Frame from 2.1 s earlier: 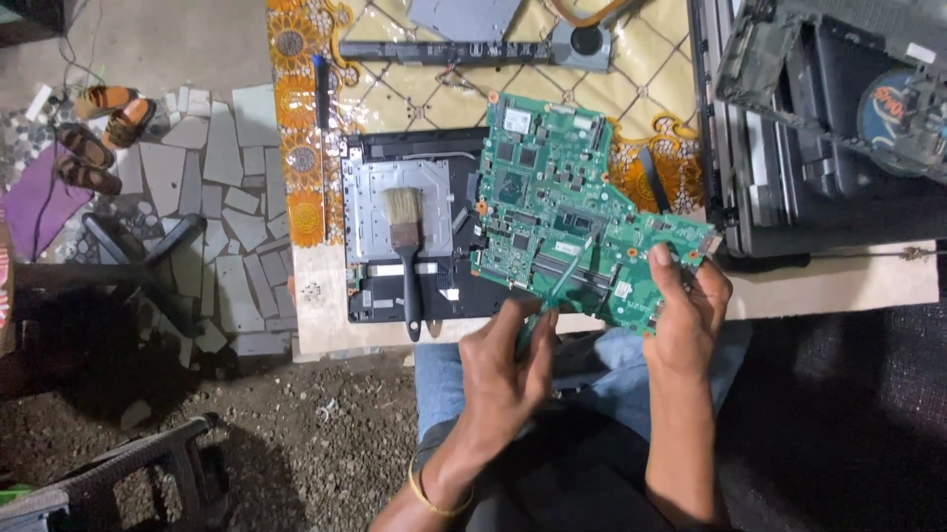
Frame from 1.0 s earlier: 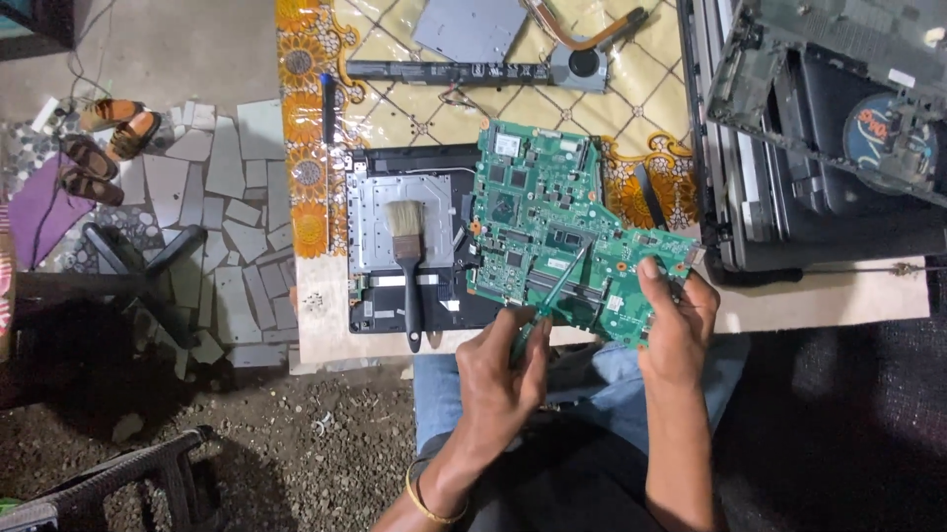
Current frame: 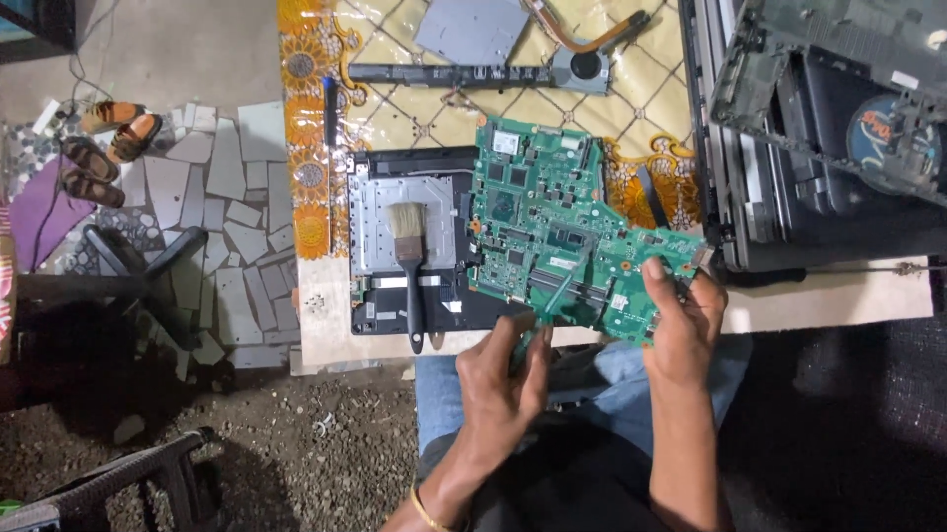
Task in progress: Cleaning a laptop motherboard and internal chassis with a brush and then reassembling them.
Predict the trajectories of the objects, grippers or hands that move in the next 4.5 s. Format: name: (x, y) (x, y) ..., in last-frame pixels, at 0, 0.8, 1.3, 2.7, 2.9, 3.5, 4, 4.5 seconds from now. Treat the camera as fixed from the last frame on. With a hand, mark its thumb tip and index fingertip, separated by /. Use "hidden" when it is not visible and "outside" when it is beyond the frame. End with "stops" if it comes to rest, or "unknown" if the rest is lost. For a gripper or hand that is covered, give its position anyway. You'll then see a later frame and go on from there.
left hand: (549, 340)/(547, 325) (545, 339)/(545, 339) (543, 339)/(540, 346) (543, 342)/(541, 342) (545, 340)/(543, 338) (546, 337)/(541, 344) (542, 337)/(540, 337) (546, 334)/(544, 334)
right hand: (655, 268)/(654, 257) (655, 272)/(649, 267) (654, 275)/(650, 267) (651, 281)/(646, 280) stops

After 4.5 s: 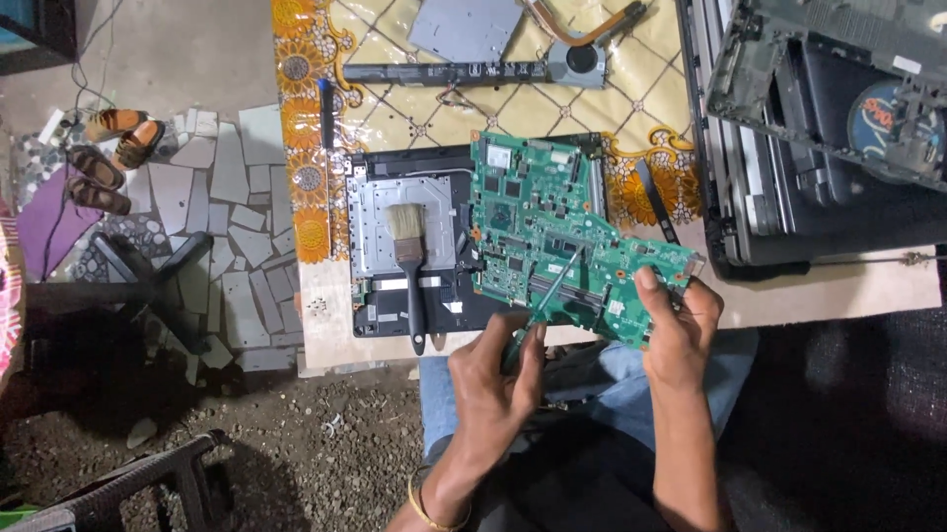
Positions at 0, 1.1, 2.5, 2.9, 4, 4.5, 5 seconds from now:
left hand: (543, 333)/(541, 333) (544, 335)/(538, 340) (539, 332)/(537, 340) (539, 331)/(536, 338) (546, 338)/(534, 352) (547, 333)/(540, 339) (544, 335)/(538, 336)

